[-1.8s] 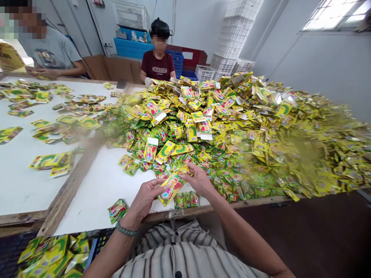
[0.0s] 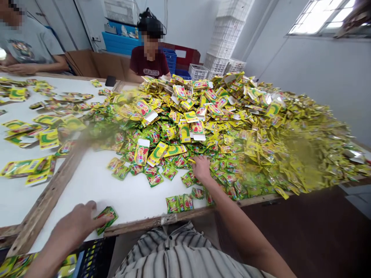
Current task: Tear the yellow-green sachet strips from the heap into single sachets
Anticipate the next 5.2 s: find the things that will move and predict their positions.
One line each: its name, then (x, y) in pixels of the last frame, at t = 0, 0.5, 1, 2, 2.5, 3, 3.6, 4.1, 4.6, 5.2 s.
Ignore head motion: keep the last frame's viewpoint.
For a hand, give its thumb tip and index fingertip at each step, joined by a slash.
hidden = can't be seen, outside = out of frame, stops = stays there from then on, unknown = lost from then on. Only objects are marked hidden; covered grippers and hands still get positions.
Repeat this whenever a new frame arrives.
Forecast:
yellow watermelon-print box: (157, 154) (157, 154) (157, 154) (160, 150) (151, 163) (154, 179) (154, 185) (159, 191) (163, 189) (159, 191)
green sachet: (106, 219) (154, 184) (160, 188) hidden hidden hidden hidden hidden hidden hidden
yellow sachet: (192, 161) (177, 175) (171, 185) (184, 175) (178, 180) (178, 178) (179, 179) (179, 179) hidden hidden
left hand: (109, 208)/(97, 208) (158, 188)/(152, 186) (164, 189)/(159, 184) (167, 158)/(160, 152) (153, 168)/(142, 154) (155, 184)/(146, 173) (155, 189)/(152, 176) (157, 187)/(156, 181) (163, 186)/(161, 179) (164, 191)/(160, 186)
right hand: (193, 163)/(192, 159) (176, 177)/(176, 176) (168, 186)/(168, 187) (182, 176)/(183, 177) (178, 178)/(179, 178) (175, 176)/(178, 175) (177, 178)/(180, 176) (177, 179)/(179, 178) (177, 179)/(174, 174) (166, 186)/(168, 170)

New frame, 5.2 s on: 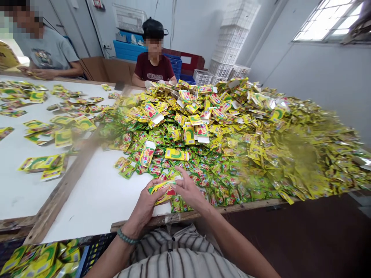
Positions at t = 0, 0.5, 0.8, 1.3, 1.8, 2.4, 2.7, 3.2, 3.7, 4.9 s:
green sachet: hidden hidden (192, 168) (182, 177) (175, 179) (178, 177) (178, 173) (174, 175) hidden hidden
yellow sachet: hidden hidden hidden hidden hidden (232, 142) (219, 144) (188, 171) (178, 180) (204, 172)
left hand: (168, 189)/(164, 184) (138, 144)/(132, 139) (175, 171)/(171, 165) (179, 174)/(177, 177) (175, 178)/(169, 179) (181, 175)/(176, 175) (180, 175)/(178, 173) (180, 176)/(176, 177) (175, 177)/(175, 180) (179, 164)/(179, 160)
right hand: (171, 185)/(173, 169) (196, 171)/(196, 163) (193, 171)/(193, 165) (181, 177)/(181, 177) (179, 175)/(177, 174) (225, 155)/(227, 141) (219, 157)/(218, 144) (193, 171)/(189, 169) (176, 180)/(180, 177) (200, 169)/(200, 167)

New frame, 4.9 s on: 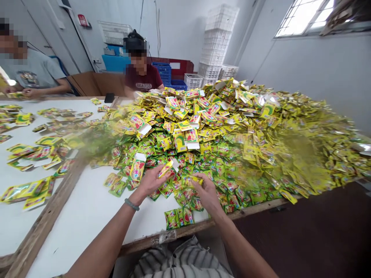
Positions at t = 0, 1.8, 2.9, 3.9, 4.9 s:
yellow watermelon-print box: (137, 168) (137, 168) (137, 168) (155, 197) (156, 203)
left hand: (169, 176)/(170, 170) (135, 164)/(132, 166) (165, 193)/(158, 189) (155, 186)/(154, 184) (162, 198)/(162, 191)
right hand: (192, 179)/(192, 176) (188, 163)/(184, 157) (167, 190)/(168, 191) unknown

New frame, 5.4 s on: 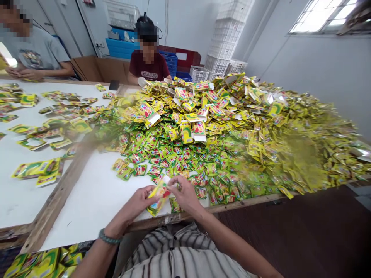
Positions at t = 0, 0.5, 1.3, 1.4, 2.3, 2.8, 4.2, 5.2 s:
yellow watermelon-print box: (198, 130) (198, 130) (198, 130) (198, 130) (200, 126) (160, 188) (167, 185) hidden
yellow and green sachet pair: hidden (182, 174) (172, 180) (172, 182) (165, 175) (182, 177) hidden hidden
left hand: (161, 195)/(162, 190) (139, 160)/(136, 166) (168, 184)/(164, 177) (170, 183)/(166, 178) (167, 173)/(164, 172) (168, 182)/(166, 182) (174, 189)/(173, 182) unknown
right hand: (171, 184)/(171, 183) (183, 176)/(185, 174) (177, 172)/(176, 175) (176, 173)/(174, 177) (200, 132)/(202, 138) (178, 175)/(181, 178) (175, 175)/(175, 174) (184, 142)/(187, 133)

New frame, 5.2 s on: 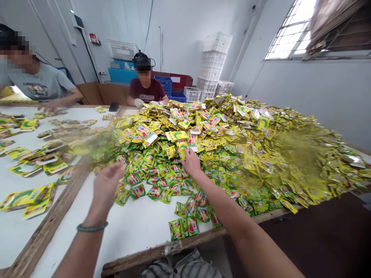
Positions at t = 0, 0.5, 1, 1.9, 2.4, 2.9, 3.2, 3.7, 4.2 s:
yellow watermelon-print box: (183, 150) (163, 182) (155, 206) (170, 209) (166, 210) (162, 210) (155, 211) (143, 216) (147, 219)
yellow sachet: hidden hidden hidden hidden hidden hidden (179, 189) (168, 197) (170, 195)
right hand: (182, 159)/(184, 150) (171, 188)/(172, 180) (175, 188)/(178, 189) (251, 151)/(252, 150) (240, 151)/(248, 146) (223, 163)/(222, 156) (184, 193)/(183, 190) (170, 200)/(170, 200) (173, 189)/(175, 190)

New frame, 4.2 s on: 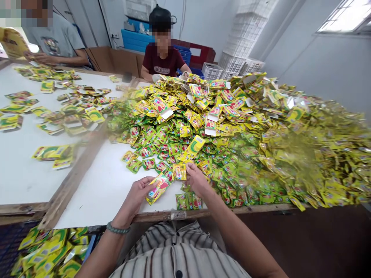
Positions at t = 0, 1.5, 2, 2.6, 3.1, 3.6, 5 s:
yellow watermelon-print box: (158, 188) (165, 188) (167, 187) hidden hidden hidden hidden
yellow watermelon-print box: (195, 146) (195, 146) (195, 146) (194, 146) (157, 178) (154, 184) (152, 191)
yellow sachet: hidden hidden hidden hidden (175, 158) (171, 171) hidden
left hand: (159, 183)/(159, 180) (168, 183)/(167, 178) (171, 187)/(171, 180) (148, 153)/(156, 161) (159, 177)/(155, 170) (155, 182)/(155, 175) (154, 187)/(154, 179)
right hand: (184, 167)/(184, 168) (178, 177)/(177, 170) (171, 179)/(172, 168) (194, 150)/(196, 143) (179, 161)/(176, 159) (168, 170)/(177, 173) (169, 176)/(169, 178)

